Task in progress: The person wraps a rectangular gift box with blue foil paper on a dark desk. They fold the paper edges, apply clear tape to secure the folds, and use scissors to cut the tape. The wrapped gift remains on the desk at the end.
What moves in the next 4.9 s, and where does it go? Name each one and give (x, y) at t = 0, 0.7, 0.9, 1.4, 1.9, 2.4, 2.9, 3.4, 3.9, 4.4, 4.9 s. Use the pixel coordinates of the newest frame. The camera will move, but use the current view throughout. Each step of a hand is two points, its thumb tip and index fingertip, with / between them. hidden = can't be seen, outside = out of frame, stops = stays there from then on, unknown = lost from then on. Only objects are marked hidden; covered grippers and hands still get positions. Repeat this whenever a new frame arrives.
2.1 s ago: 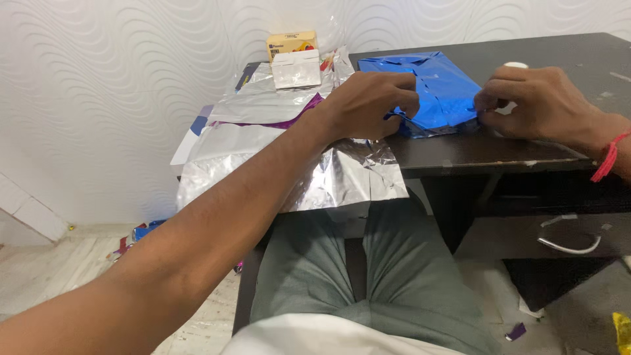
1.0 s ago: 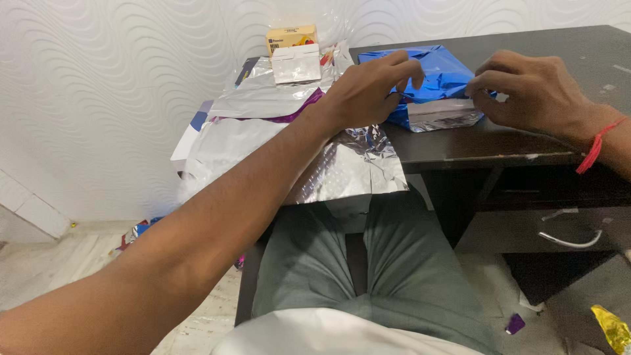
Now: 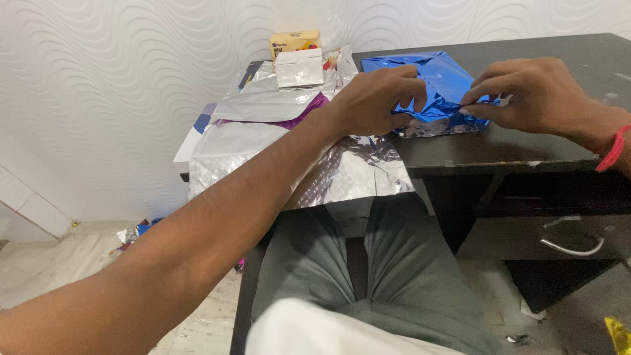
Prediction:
left hand: (409, 123)/(414, 108) (391, 119)/(409, 103) (380, 123)/(411, 106) (396, 108)/(402, 102) (387, 120)/(412, 105) (391, 112)/(414, 96) (394, 111)/(410, 112) (390, 116)/(405, 119) (388, 123)/(395, 122) (386, 134)/(401, 129) (397, 137)/(403, 125)
right hand: (472, 114)/(466, 101) (503, 114)/(491, 100) (502, 112)/(488, 100) (498, 106)/(494, 91) (497, 117)/(484, 96) (491, 113)/(486, 98) (491, 111)/(481, 100) (492, 121)/(466, 109) (508, 123)/(468, 116) (516, 127)/(472, 114) (496, 128)/(484, 118)

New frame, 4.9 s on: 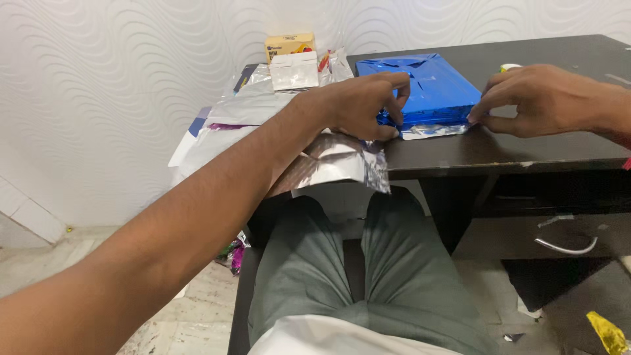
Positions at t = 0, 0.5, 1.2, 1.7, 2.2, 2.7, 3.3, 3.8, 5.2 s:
left hand: (392, 138)/(398, 127) (397, 131)/(398, 123) (393, 105)/(415, 93) (395, 114)/(403, 108) (398, 116)/(400, 105) (393, 112)/(438, 103) (390, 111)/(461, 85) (389, 113)/(448, 94) (395, 103)/(396, 85)
right hand: (489, 128)/(477, 119) (482, 105)/(481, 98) (480, 112)/(475, 113) (484, 114)/(474, 107) (477, 111)/(475, 99) (475, 114)/(468, 98) (489, 106)/(480, 104) (479, 124)/(474, 109) (470, 96)/(460, 82)

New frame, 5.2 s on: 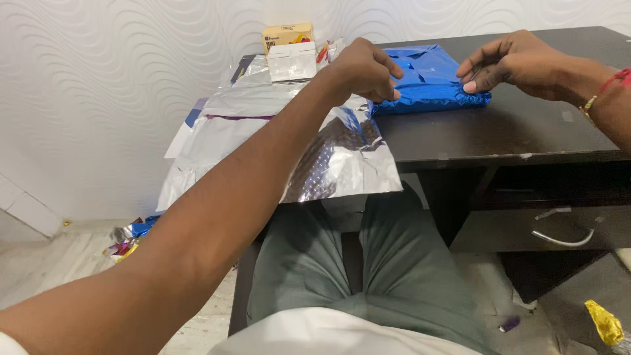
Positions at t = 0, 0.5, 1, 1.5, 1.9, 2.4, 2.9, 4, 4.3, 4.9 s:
left hand: (396, 96)/(397, 77) (386, 91)/(381, 78) (401, 98)/(391, 76) (396, 97)/(377, 89) (382, 88)/(397, 73) (371, 96)/(425, 87) (381, 93)/(419, 82) (384, 92)/(416, 86) (408, 93)/(412, 90) (401, 100)/(412, 87)
right hand: (472, 89)/(462, 75) (477, 85)/(472, 74) (474, 87)/(469, 77) (472, 86)/(472, 76) (470, 88)/(472, 88) (466, 85)/(472, 84) (441, 101)/(447, 89) (449, 104)/(450, 96) (446, 98)/(443, 92) (449, 102)/(447, 87)

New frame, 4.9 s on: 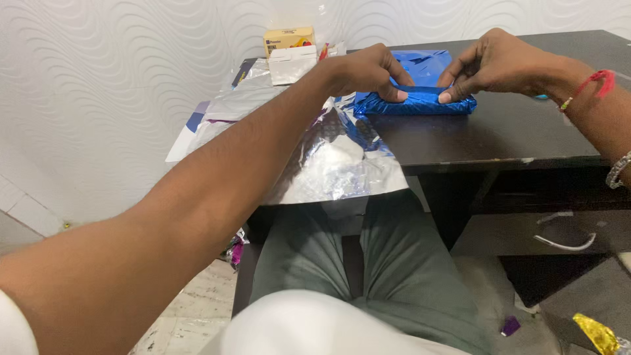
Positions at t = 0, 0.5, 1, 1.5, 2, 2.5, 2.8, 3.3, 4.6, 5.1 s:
small roll of clear tape: hidden hidden hidden hidden hidden (513, 68) (513, 68) (520, 70) (469, 70) (463, 66)
left hand: (401, 103)/(412, 90) (391, 103)/(376, 90) (379, 101)/(367, 96) (374, 99)/(370, 87) (385, 100)/(426, 85) (391, 111)/(431, 100) (410, 120)/(425, 106) (434, 112)/(429, 111) (446, 109)/(436, 94) (440, 96)/(435, 91)
right hand: (449, 105)/(447, 90) (449, 108)/(455, 90) (448, 106)/(452, 93) (447, 105)/(450, 92) (450, 97)/(449, 90) (486, 66)/(491, 56) (529, 77)/(534, 60) (524, 74)/(537, 68) (470, 70)/(475, 65) (462, 78)/(460, 72)

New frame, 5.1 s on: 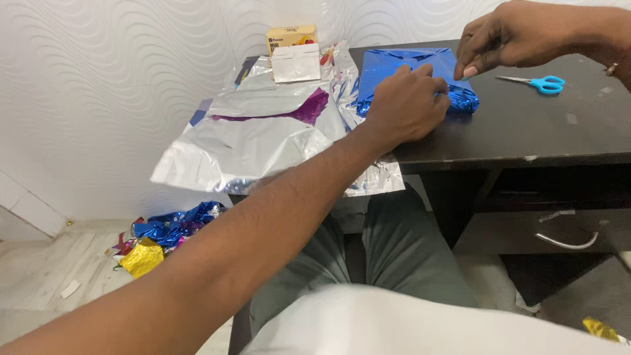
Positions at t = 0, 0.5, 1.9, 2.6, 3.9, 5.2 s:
small roll of clear tape: (470, 65) (469, 61) (461, 69) (458, 67) (456, 67) (455, 63)
left hand: (446, 95)/(440, 90) (442, 109)/(446, 81) (447, 118)/(451, 91) (456, 122)/(448, 97) (454, 121)/(443, 103) (485, 133)/(455, 91)
right hand: (468, 77)/(466, 71) (465, 76)/(458, 64) (458, 83)/(451, 71) (457, 79)/(447, 66) (455, 82)/(450, 65) (461, 72)/(456, 57)

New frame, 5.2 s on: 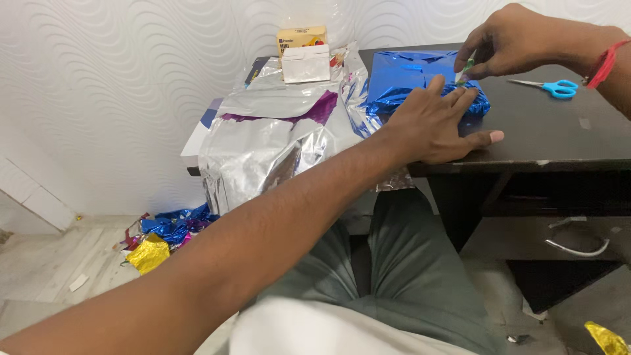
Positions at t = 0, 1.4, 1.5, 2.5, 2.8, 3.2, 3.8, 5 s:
blue-handled scissors: (550, 88) (550, 88) (550, 88) (550, 88) (550, 88) (550, 91) (551, 104) (546, 114)
left hand: (496, 137)/(466, 95) (440, 88)/(447, 75) (438, 92)/(442, 78) (435, 99)/(463, 92) (432, 95)/(474, 83) (430, 94)/(471, 81) (432, 99)/(468, 79) (438, 98)/(475, 66)
right hand: (472, 76)/(467, 61) (474, 78)/(460, 60) (475, 74)/(461, 60) (472, 72)/(458, 39) (507, 48)/(512, 28) (567, 96)/(576, 79) (561, 108)/(562, 99) (478, 66)/(464, 50)

